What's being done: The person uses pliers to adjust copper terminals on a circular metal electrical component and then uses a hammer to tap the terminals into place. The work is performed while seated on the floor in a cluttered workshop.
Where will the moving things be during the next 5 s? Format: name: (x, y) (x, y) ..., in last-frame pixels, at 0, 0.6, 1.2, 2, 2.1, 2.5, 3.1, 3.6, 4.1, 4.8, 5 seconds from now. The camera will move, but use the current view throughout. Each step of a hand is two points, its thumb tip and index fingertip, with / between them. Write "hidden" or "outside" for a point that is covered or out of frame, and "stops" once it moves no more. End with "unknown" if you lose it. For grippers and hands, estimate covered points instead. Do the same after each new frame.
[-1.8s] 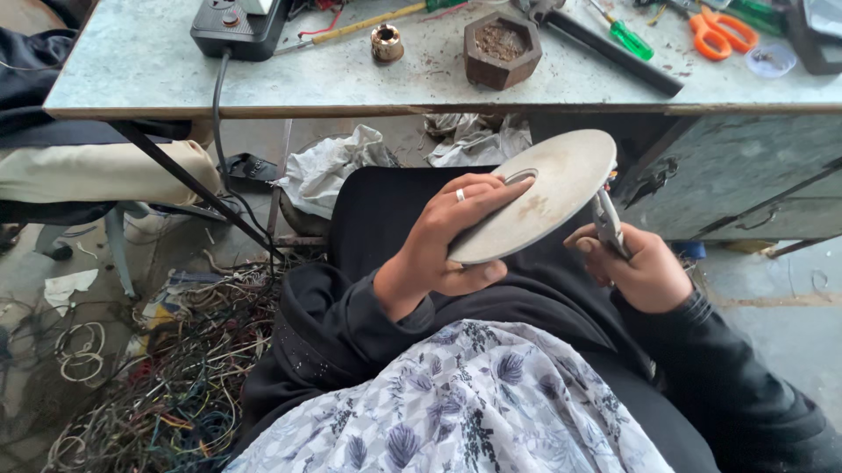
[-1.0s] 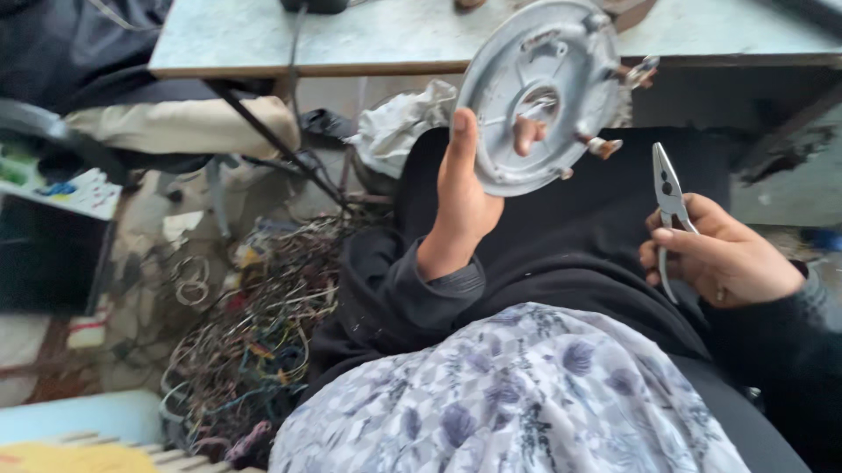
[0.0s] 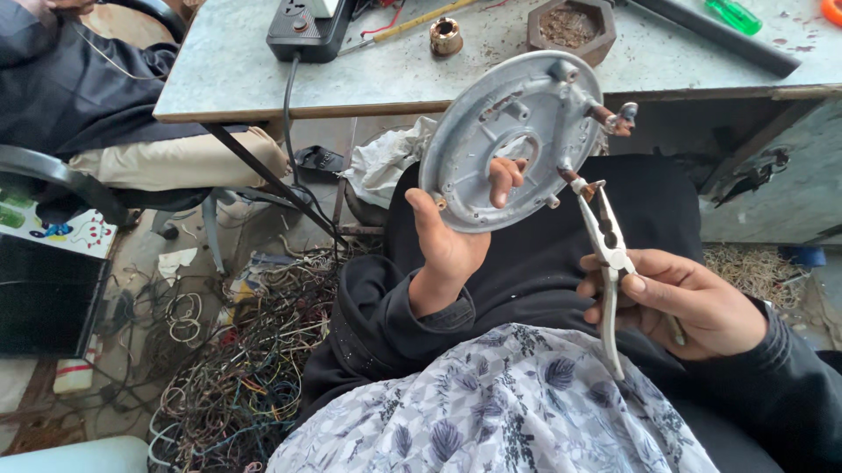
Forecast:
round metal heating plate with copper terminals: (513, 142) (509, 150) (533, 165) (554, 176) (548, 178) (560, 183) (587, 191) (536, 170) (527, 161) (478, 155) (478, 151)
silver long-nose pliers: (613, 255) (619, 250) (639, 263) (621, 252) (614, 253) (609, 250) (599, 255) (597, 272) (580, 263) (516, 245) (507, 236)
left hand: (400, 198)/(498, 164) (403, 221)/(496, 156) (411, 247)/(520, 166) (482, 254)/(544, 158) (481, 246)/(538, 154) (511, 245)/(554, 157) (557, 286)/(561, 132) (480, 226)/(523, 149) (507, 198)/(528, 168) (491, 167)/(482, 121) (491, 156)/(480, 130)
right hand: (636, 280)/(590, 264) (642, 275)/(588, 254) (669, 270)/(583, 282) (613, 273)/(608, 301) (610, 270)/(604, 294) (602, 267)/(593, 279) (594, 273)/(592, 290) (598, 297)/(590, 306) (579, 286)/(574, 287) (521, 257)/(532, 247) (534, 251)/(533, 238)

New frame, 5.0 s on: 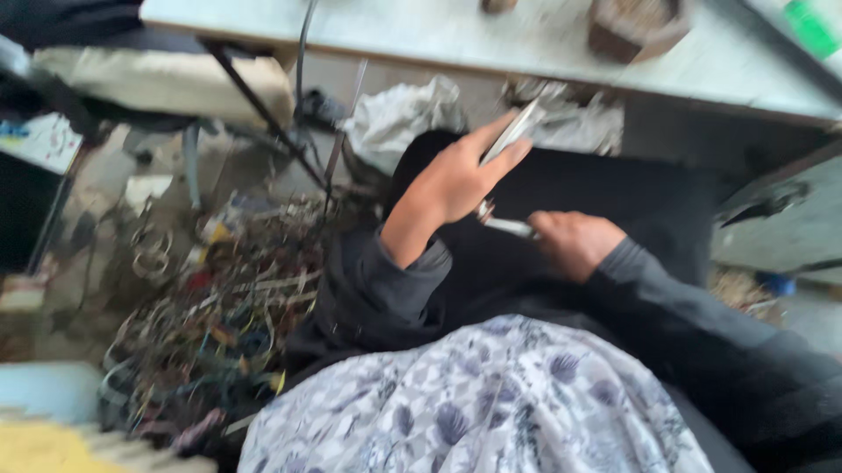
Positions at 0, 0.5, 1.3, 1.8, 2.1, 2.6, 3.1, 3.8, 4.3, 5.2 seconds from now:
round metal heating plate with copper terminals: (510, 135) (522, 140) (561, 156) (592, 171) (538, 170) (513, 159) (500, 162) (503, 170) (501, 164) (550, 163)
silver long-nose pliers: (517, 229) (539, 242) (567, 255) (602, 234) (597, 223) (599, 215) (592, 232) (571, 234) (557, 222) (590, 253)
left hand: (528, 144)/(515, 111) (540, 156)/(522, 119) (561, 164)/(564, 117) (554, 192)/(598, 86) (521, 195)/(536, 118) (525, 199)/(508, 117) (504, 231)/(496, 138) (521, 221)/(519, 152) (511, 203)/(510, 134) (547, 215)/(555, 129)
right hand: (542, 248)/(544, 234) (539, 259)/(542, 240) (561, 272)/(561, 256) (588, 266)/(578, 278) (594, 258)/(582, 281) (592, 243)/(575, 270) (603, 256)/(546, 277) (559, 272)/(542, 277) (537, 244)/(534, 248) (568, 299)/(562, 301)

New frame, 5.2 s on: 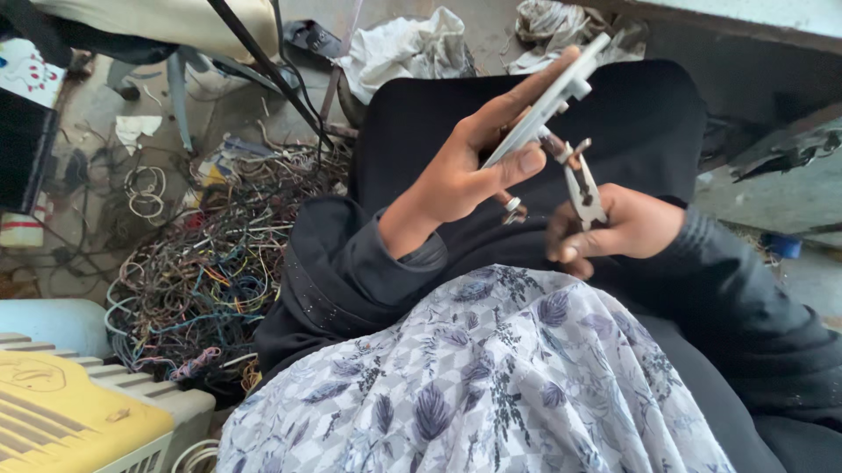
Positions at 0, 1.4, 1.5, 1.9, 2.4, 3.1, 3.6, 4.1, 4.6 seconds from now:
round metal heating plate with copper terminals: (547, 104) (463, 77) (470, 80) (489, 77) (497, 93) (504, 115) (503, 97) (495, 97) (526, 120)
silver long-nose pliers: (588, 208) (581, 202) (566, 214) (555, 232) (552, 241) (541, 251) (549, 234) (548, 257) (543, 265)
left hand: (542, 160)/(556, 66) (467, 108)/(449, 25) (479, 111)/(462, 28) (486, 138)/(491, 42) (504, 171)/(506, 61) (528, 200)/(529, 81) (510, 180)/(514, 75) (452, 146)/(483, 49) (496, 175)/(531, 90)
right hand: (563, 255)/(558, 257) (605, 226)/(562, 217) (594, 234)/(552, 222) (585, 248)/(544, 241) (584, 257)/(536, 247) (575, 270)/(541, 251) (580, 260)/(543, 238) (584, 279)/(542, 257) (576, 287)/(537, 261)

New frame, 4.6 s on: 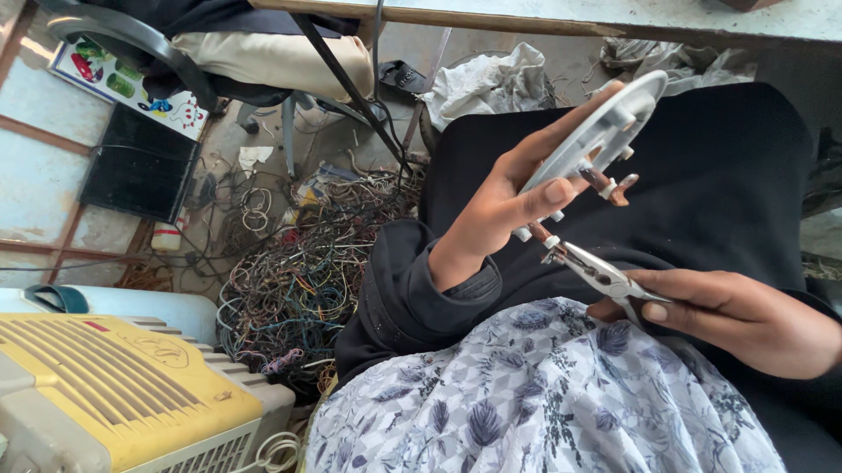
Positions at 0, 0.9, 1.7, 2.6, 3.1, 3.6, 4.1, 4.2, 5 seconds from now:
round metal heating plate with copper terminals: (592, 141) (558, 127) (556, 137) (625, 152) (609, 132) (578, 122) (618, 167) (628, 168) (610, 137)
silver long-nose pliers: (614, 284) (612, 255) (603, 256) (628, 266) (624, 250) (618, 223) (686, 222) (693, 221) (699, 250)
left hand: (561, 194)/(598, 112) (552, 217)/(566, 100) (531, 240)/(559, 107) (589, 217)/(642, 111) (605, 177)/(632, 90) (605, 139)/(589, 72) (574, 179)/(638, 95) (583, 168)/(645, 98) (569, 199)/(626, 106)
right hand: (651, 308)/(608, 280) (652, 278)/(601, 257) (642, 281)/(596, 251) (646, 305)/(607, 285) (629, 273)/(612, 247) (629, 242)/(615, 215) (678, 252)/(652, 255) (682, 249)/(656, 252) (702, 282)/(657, 246)

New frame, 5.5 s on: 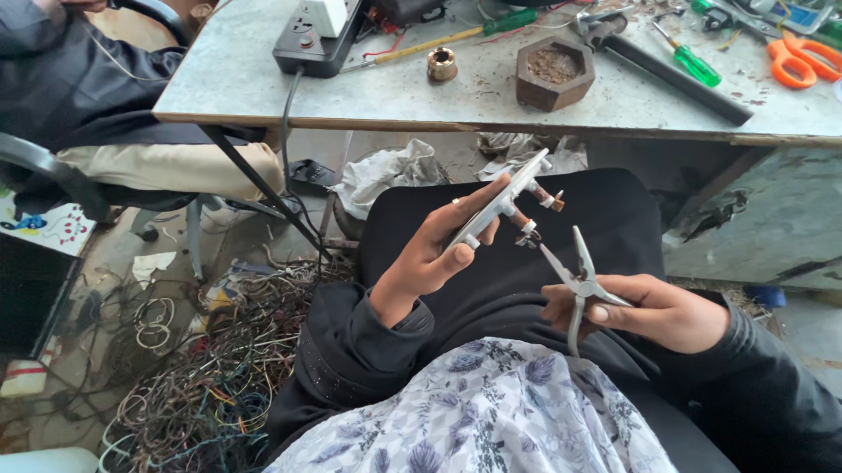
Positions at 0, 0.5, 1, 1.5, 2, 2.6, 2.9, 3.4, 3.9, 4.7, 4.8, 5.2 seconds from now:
round metal heating plate with copper terminals: (497, 205) (504, 204) (509, 209) (505, 202) (488, 212) (504, 206) (506, 201) (490, 204) (504, 94) (475, 98) (473, 124) (468, 153)
silver long-nose pliers: (585, 286) (582, 285) (594, 289) (576, 270) (552, 250) (603, 253) (602, 245) (568, 240) (582, 131) (627, 78) (614, 114) (573, 219)
left hand: (467, 257)/(505, 180) (480, 260)/(511, 181) (492, 282)/(517, 192) (495, 254)/(510, 187) (504, 222)/(498, 177) (455, 258)/(506, 185) (467, 237)/(503, 182) (483, 206)/(503, 179) (520, 89)/(516, 71) (475, 194)/(464, 64) (474, 224)/(468, 93) (428, 253)/(449, 145)
right hand: (591, 311)/(548, 294) (596, 312)/(548, 284) (609, 315)/(558, 292) (571, 294)/(560, 293) (557, 270)/(547, 255) (596, 279)/(580, 283) (594, 269)/(583, 263) (568, 265)/(567, 254) (628, 137)/(616, 125) (636, 127)/(642, 66) (608, 168)/(593, 113) (575, 253)/(523, 223)

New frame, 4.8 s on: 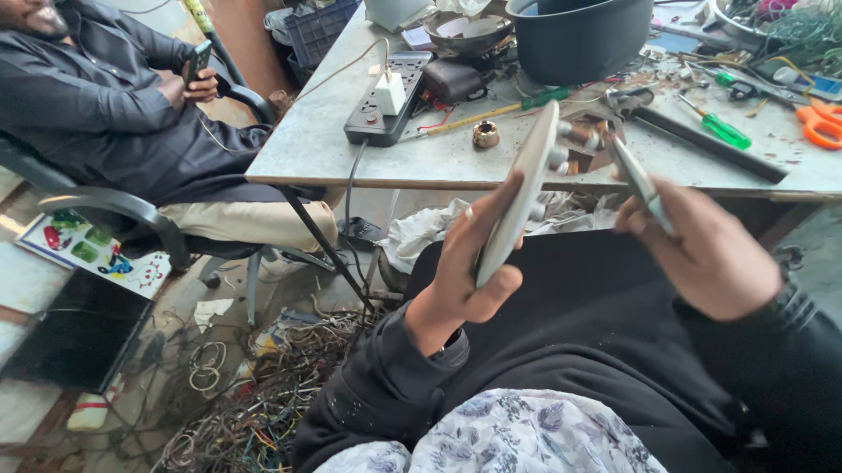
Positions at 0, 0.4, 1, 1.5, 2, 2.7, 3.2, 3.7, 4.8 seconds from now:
round metal heating plate with copper terminals: (518, 194) (512, 216) (534, 228) (533, 237) (535, 238) (540, 239) (536, 226) (507, 219) (544, 238)
silver long-nose pliers: (639, 181) (609, 273) (643, 291) (652, 305) (654, 307) (664, 294) (640, 269) (593, 255) (570, 294)
left hand: (522, 276)/(512, 170) (479, 301)/(495, 208) (456, 318)/(512, 215) (460, 316)/(512, 228) (466, 311)/(515, 226) (493, 339)/(527, 222) (494, 287)/(536, 195) (504, 238)/(517, 195) (501, 336)/(535, 230)
right hand: (638, 228)/(620, 180) (612, 305)/(561, 277) (659, 325)/(591, 313) (668, 336)/(598, 321) (670, 340)/(601, 327) (696, 323)/(621, 330) (623, 302)/(617, 323) (585, 280)/(581, 283) (572, 313)/(569, 340)

